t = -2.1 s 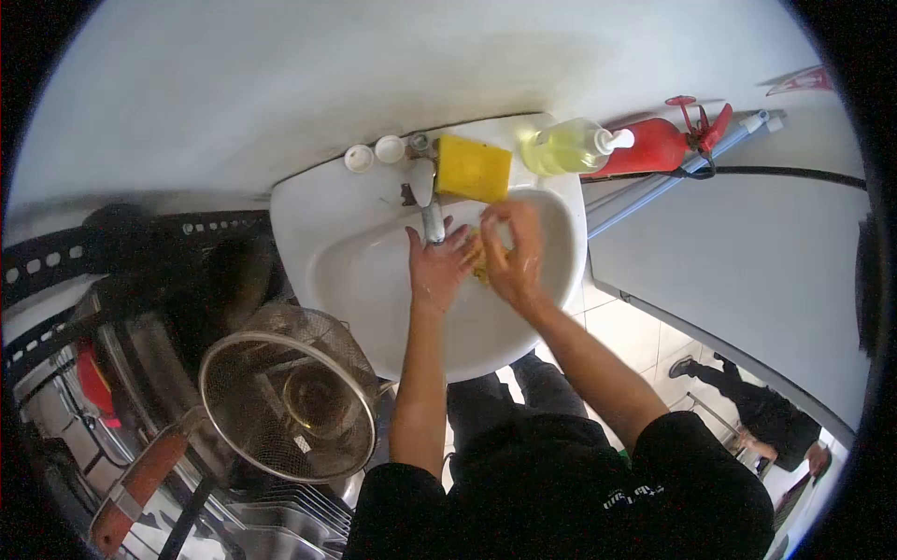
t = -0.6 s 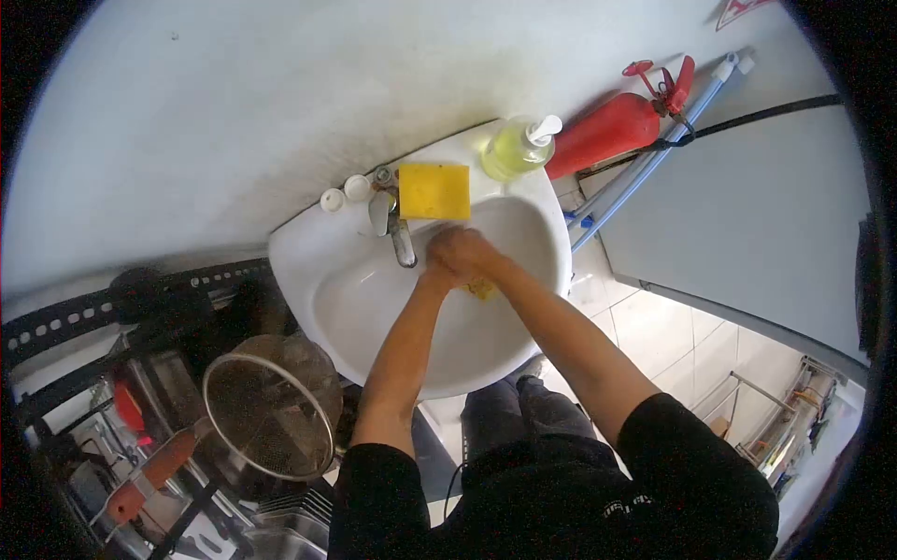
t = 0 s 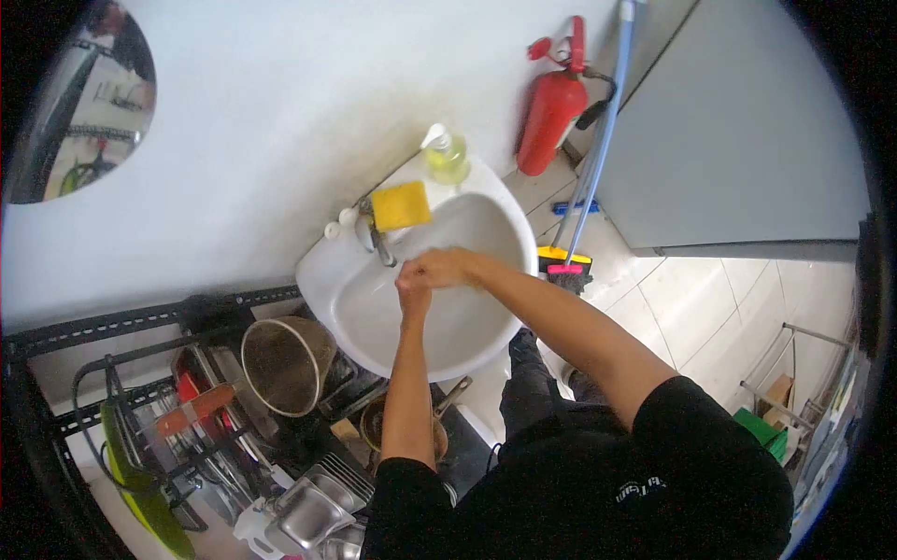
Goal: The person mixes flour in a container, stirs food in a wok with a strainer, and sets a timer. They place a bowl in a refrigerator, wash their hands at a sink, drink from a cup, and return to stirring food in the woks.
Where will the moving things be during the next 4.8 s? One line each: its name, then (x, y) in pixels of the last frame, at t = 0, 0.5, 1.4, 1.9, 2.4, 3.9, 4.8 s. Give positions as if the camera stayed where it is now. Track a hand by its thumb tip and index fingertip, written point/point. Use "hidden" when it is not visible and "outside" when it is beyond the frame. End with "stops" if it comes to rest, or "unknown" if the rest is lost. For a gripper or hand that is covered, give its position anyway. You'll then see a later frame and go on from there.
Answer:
left hand: (431, 270)/(430, 264) (515, 358)/(506, 342) (786, 260)/(782, 254) (827, 262)/(824, 259) (845, 243)/(842, 241) unknown
right hand: (410, 282)/(409, 279) (705, 405)/(706, 396) (744, 420)/(740, 421) (800, 365)/(797, 366) (845, 330)/(842, 332) (848, 347)/(847, 349) unknown

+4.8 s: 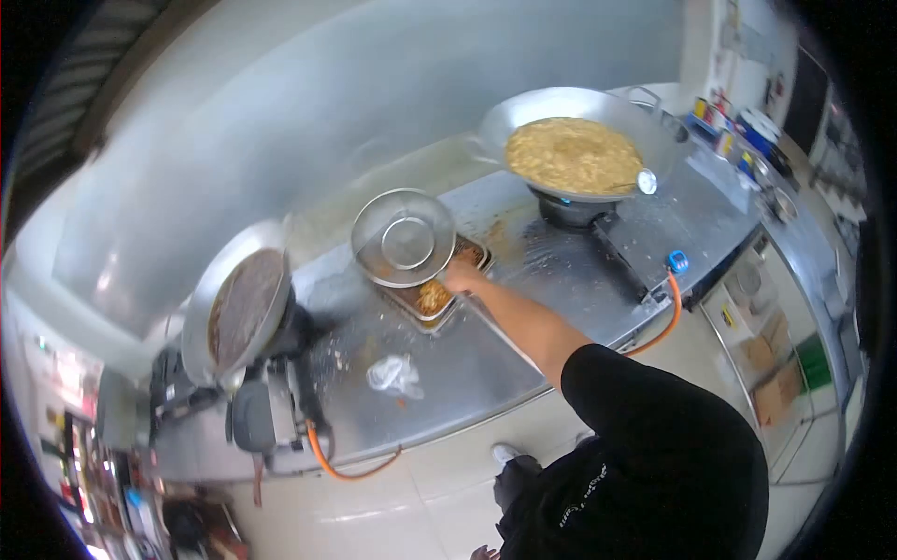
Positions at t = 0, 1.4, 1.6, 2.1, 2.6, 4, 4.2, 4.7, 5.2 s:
small wire mesh strainer: (408, 242) (590, 173) (571, 155) (569, 128) (598, 110) (554, 128) (565, 109) (535, 98) (428, 267)
left hand: (488, 528)/(489, 529) (503, 454)/(502, 453) (496, 456)/(495, 457) (490, 457)/(489, 458) (490, 458)/(491, 458) (483, 454)/(484, 455) (480, 449)/(480, 449) (469, 459)/(470, 460) (461, 495)/(466, 493)
right hand: (454, 282)/(457, 279) (638, 140)/(643, 140) (641, 132)/(645, 133) (649, 131)/(652, 133) (665, 106)/(668, 106) (629, 125)/(630, 122) (632, 123)/(638, 132) (611, 126)/(617, 130) (516, 240)/(504, 236)

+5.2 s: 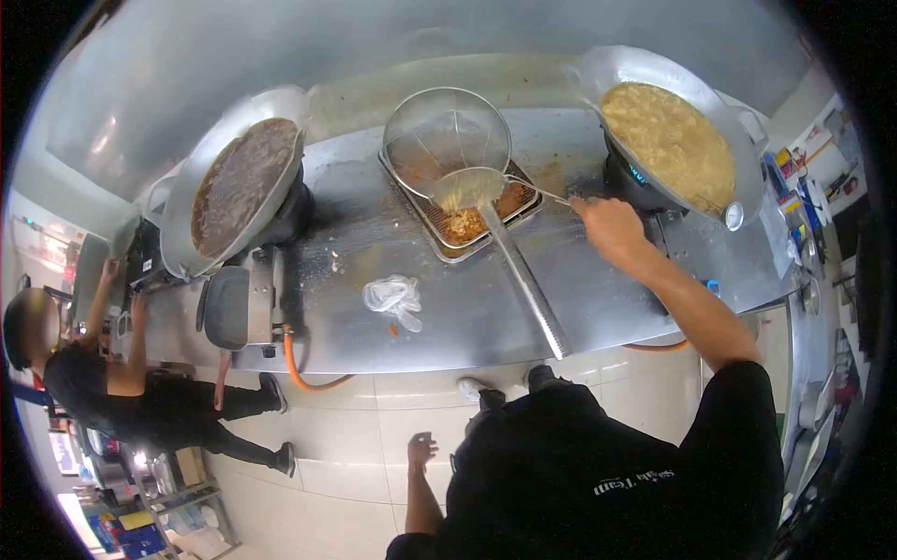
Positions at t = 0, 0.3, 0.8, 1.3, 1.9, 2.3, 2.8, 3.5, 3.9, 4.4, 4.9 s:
small wire mesh strainer: (469, 189) (452, 163) (457, 148) (457, 148) (457, 148) (457, 148) (457, 148) (457, 148) hidden hidden hidden
left hand: (426, 436)/(430, 434) (415, 459)/(416, 456) (459, 476)/(463, 476) (474, 550)/(472, 551) outside outside outside outside (257, 545)/(256, 542) (219, 498)/(221, 499) (212, 488)/(217, 489)
right hand: (596, 213)/(583, 201) (522, 220)/(515, 202) (638, 363)/(632, 363) (629, 427)/(629, 425) (509, 497)/(511, 492) (457, 517)/(459, 511) (428, 465)/(433, 462) (278, 462)/(282, 460) (299, 464)/(307, 461) (218, 429)/(226, 435) (185, 409)/(194, 413)

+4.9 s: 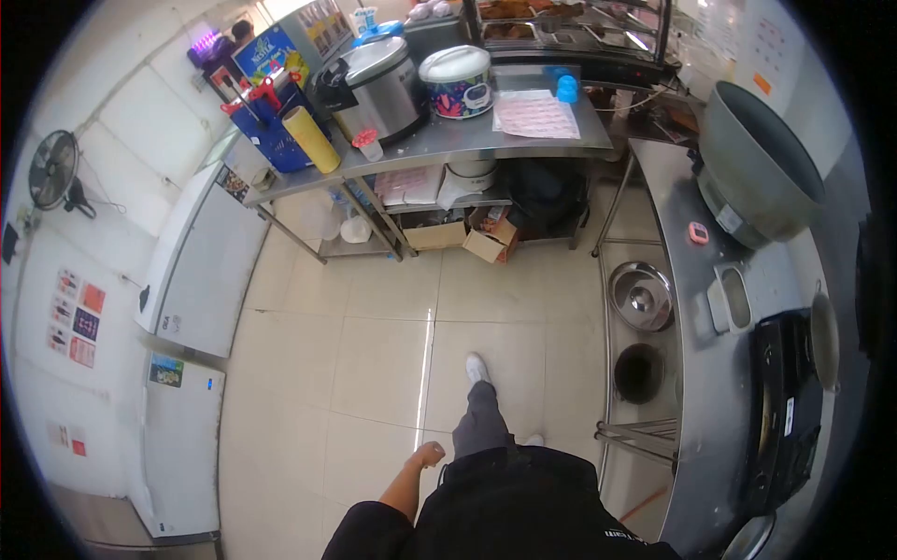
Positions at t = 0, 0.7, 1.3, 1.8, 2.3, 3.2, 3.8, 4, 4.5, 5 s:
plastic cup with red film lid and straw: (369, 144) (369, 144) (366, 142) (395, 122) (405, 75) (451, 51) (448, 54) (452, 55) (456, 49) (459, 47)
left hand: (444, 452)/(441, 453) (391, 277)/(392, 278) (379, 138)/(362, 135) (399, 111)/(384, 105) (409, 69)/(394, 55) (448, 48)/(438, 31) (455, 49)/(441, 34) (459, 49)/(445, 34) (465, 45)/(452, 28) (467, 44)/(454, 27)
right hand: (590, 450)/(580, 455) (534, 329)/(529, 341) (519, 223)/(519, 236) (504, 201)/(505, 209) (502, 213)/(502, 216) (520, 216)/(522, 221) (515, 208)/(515, 214) (517, 214)/(518, 219) (521, 203)/(520, 209) (521, 210)/(523, 219)

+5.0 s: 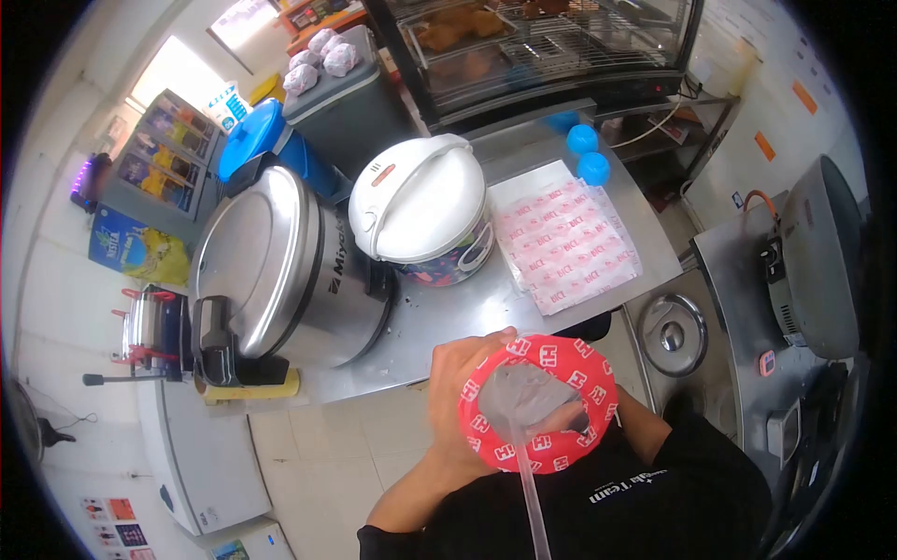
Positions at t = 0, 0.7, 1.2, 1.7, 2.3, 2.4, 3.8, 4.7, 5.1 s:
plastic cup with red film lid and straw: (538, 403) (381, 357) (375, 357) (375, 357) (375, 357) (375, 357) (375, 357) hidden hidden
left hand: (567, 403)/(509, 339) (410, 358)/(374, 346) (389, 391)/(360, 396) (401, 444)/(394, 443) (373, 421)/(366, 425) (371, 419)/(365, 423) (413, 434)/(408, 432) outside outside
right hand: (576, 394)/(575, 392) (582, 401)/(579, 398) (583, 409)/(580, 405) (564, 426)/(563, 422) (493, 450)/(495, 451) (489, 456)/(489, 457) (450, 543)/(440, 539) outside outside

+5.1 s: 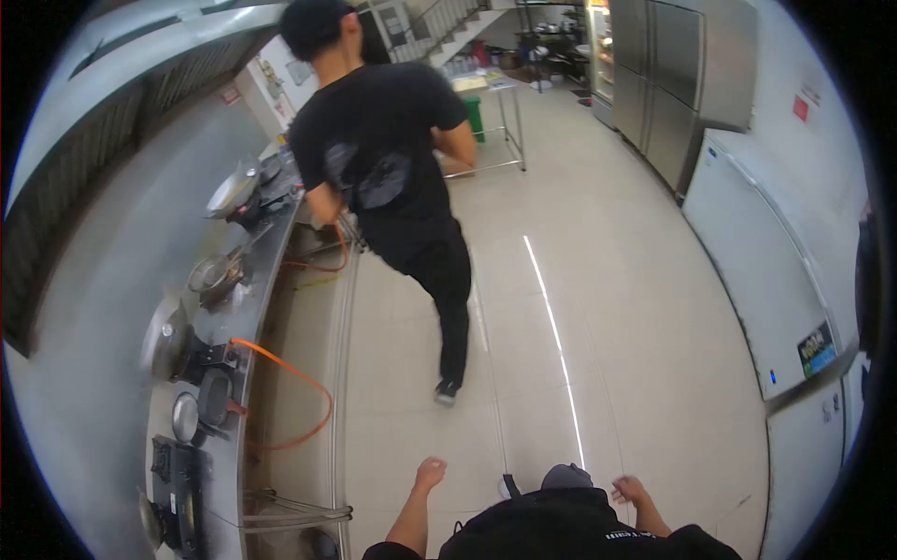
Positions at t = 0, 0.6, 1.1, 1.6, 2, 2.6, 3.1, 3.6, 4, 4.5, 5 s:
small wire mesh strainer: (217, 274) (217, 274) (217, 274) (217, 274) (217, 274) (208, 271) (193, 199) (248, 178) (246, 181) (233, 171) (218, 209)
left hand: (445, 465)/(443, 467) (439, 431)/(439, 437) (375, 362)/(375, 368) (337, 301)/(337, 307) (337, 290)/(341, 295) (314, 289)/(318, 293) (308, 278)/(311, 282) (302, 275)/(305, 279) (306, 269)/(309, 274) (301, 270)/(302, 274) (312, 272)/(315, 277)
right hand: (613, 485)/(612, 488) (575, 304)/(576, 308) (449, 262)/(453, 265) (432, 237)/(435, 242) (267, 207)/(269, 210) (221, 256)/(222, 258) (223, 165)/(223, 167) (245, 157)/(247, 156) (248, 150)/(250, 149) (240, 154)/(240, 154) (233, 174)/(232, 176)

